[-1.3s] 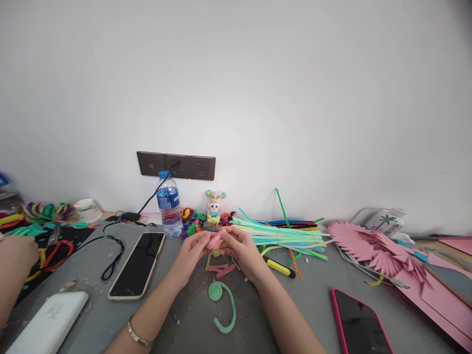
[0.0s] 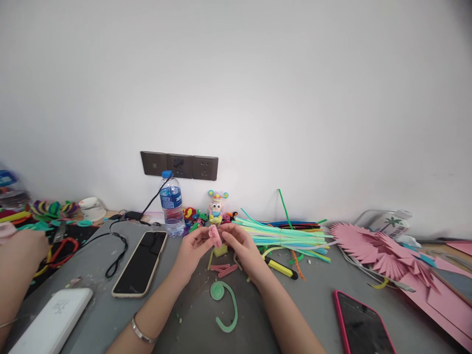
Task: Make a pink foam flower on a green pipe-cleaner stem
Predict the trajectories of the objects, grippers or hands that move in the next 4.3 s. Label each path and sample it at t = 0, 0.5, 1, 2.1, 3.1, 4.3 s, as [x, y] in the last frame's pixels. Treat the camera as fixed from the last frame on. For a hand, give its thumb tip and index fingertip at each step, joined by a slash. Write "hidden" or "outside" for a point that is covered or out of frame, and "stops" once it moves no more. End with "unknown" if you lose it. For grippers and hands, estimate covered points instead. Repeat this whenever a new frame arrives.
pink foam flower bud: [215, 236] [216, 237] [218, 238] [217, 242] [219, 244] [219, 247]
left hand: [215, 237]/[216, 232] [214, 236]/[217, 234] [217, 237]/[216, 238] [219, 243]/[214, 242] [217, 242]/[214, 245] [220, 247]/[218, 246]
right hand: [223, 232]/[221, 229] [219, 238]/[217, 237] [220, 237]/[219, 239] [218, 243]/[218, 242] [221, 243]/[220, 244] [221, 249]/[224, 250]

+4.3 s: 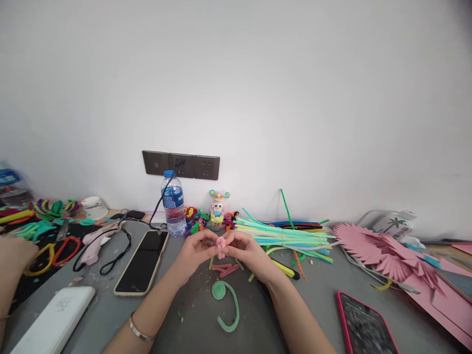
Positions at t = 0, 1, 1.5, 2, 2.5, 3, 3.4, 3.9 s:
pink foam flower bud: [221, 247] [221, 252] [219, 254] [220, 255] [220, 257] [220, 258] [222, 258] [220, 247]
left hand: [222, 247]/[220, 245] [221, 252]/[212, 253] [221, 250]/[211, 251] [222, 254]/[212, 254] [221, 258]/[210, 255] [223, 258]/[209, 258] [224, 257]/[212, 256] [222, 246]/[211, 251]

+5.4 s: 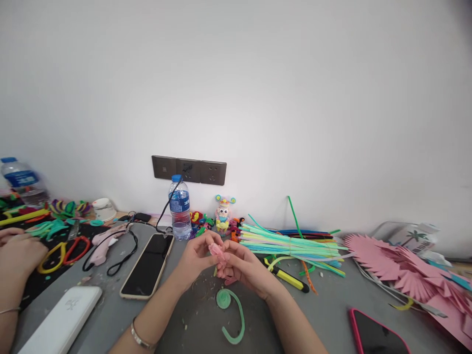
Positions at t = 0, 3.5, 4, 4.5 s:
pink foam flower bud: [217, 253] [225, 243] [200, 226] [205, 230]
pink hot glue gun: [103, 245] [79, 220] [215, 224] [244, 243]
left hand: [224, 256]/[214, 256] [59, 232]/[30, 256] [197, 219]/[200, 219] [204, 224]/[205, 223]
right hand: [222, 253]/[222, 256] [94, 241]/[94, 237] [205, 248]/[211, 239] [242, 251]/[226, 250]

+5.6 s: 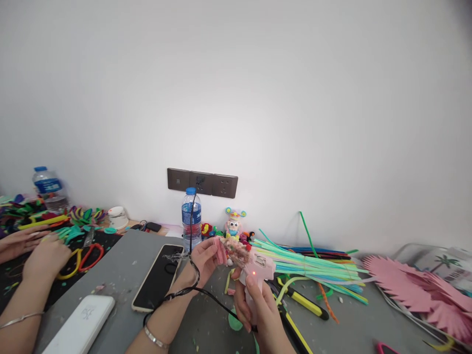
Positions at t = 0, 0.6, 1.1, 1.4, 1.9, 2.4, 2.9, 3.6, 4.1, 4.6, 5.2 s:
pink foam flower bud: [221, 251] [217, 246] [215, 244] [214, 243] [211, 239] [209, 237] [219, 246] [217, 245] [214, 243] [221, 251] [215, 245]
left hand: [218, 245]/[222, 247] [215, 242]/[217, 237] [214, 239]/[212, 237] [212, 237]/[211, 234] [209, 237]/[208, 232] [206, 235]/[203, 234] [216, 243]/[210, 248] [214, 242]/[210, 246] [211, 240]/[207, 245] [218, 245]/[212, 250] [212, 241]/[208, 244]
right hand: [247, 276]/[234, 280] [245, 276]/[234, 289] [242, 277]/[233, 292] [242, 276]/[232, 291] [241, 277]/[232, 292] [240, 276]/[232, 289] [248, 274]/[237, 284] [246, 275]/[237, 290] [243, 277]/[235, 290] [246, 275]/[238, 290] [244, 277]/[238, 296]

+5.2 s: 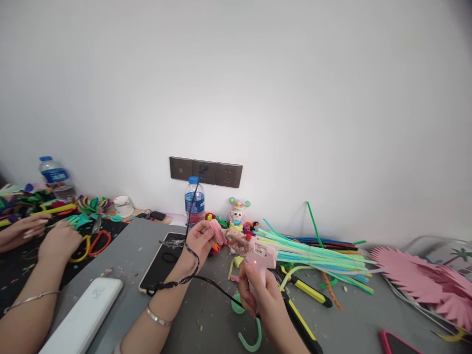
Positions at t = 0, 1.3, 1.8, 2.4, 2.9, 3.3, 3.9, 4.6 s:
pink foam flower bud: [218, 232] [222, 236] [220, 235] [215, 229] [210, 225] [220, 233] [220, 233] [216, 230]
left hand: [214, 228]/[210, 232] [218, 232]/[212, 235] [218, 232]/[214, 235] [212, 228]/[207, 231] [205, 224]/[201, 227] [216, 231]/[210, 234] [218, 232]/[213, 233] [214, 227]/[207, 230]

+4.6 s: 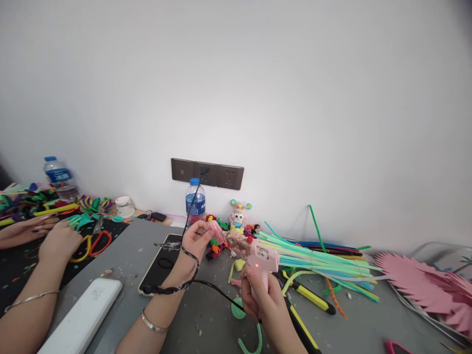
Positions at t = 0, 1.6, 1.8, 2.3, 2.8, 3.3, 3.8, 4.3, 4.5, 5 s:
pink foam flower bud: [218, 232] [236, 248] [241, 252] [227, 237] [233, 241] [238, 247] [239, 248] [242, 252] [242, 252] [248, 262]
pink hot glue gun: [260, 258] [154, 240] [121, 240] [131, 254] stops
pink foam petal: hidden [247, 291] [247, 291] [247, 291] [244, 286] [244, 284] [252, 280] [258, 255] [264, 250] [257, 262]
pink foam petal: [236, 282] [236, 282] [236, 282] [236, 282] [236, 282] [236, 282] [247, 291] stops
left hand: [215, 230]/[208, 233] [231, 240]/[232, 241] [238, 251]/[232, 249] [225, 234]/[221, 236] [232, 238]/[227, 241] [235, 242]/[228, 244] [236, 242]/[230, 246] [240, 247]/[233, 248] [241, 248]/[233, 250] [247, 257]/[239, 257]
right hand: [247, 265]/[244, 284] [134, 278]/[143, 256] [122, 273]/[134, 237] [140, 299]/[139, 292] [258, 291]/[255, 294] [255, 285]/[247, 286] [257, 278]/[255, 283] [260, 255]/[263, 260] [266, 253]/[260, 251] [256, 262]/[257, 267]

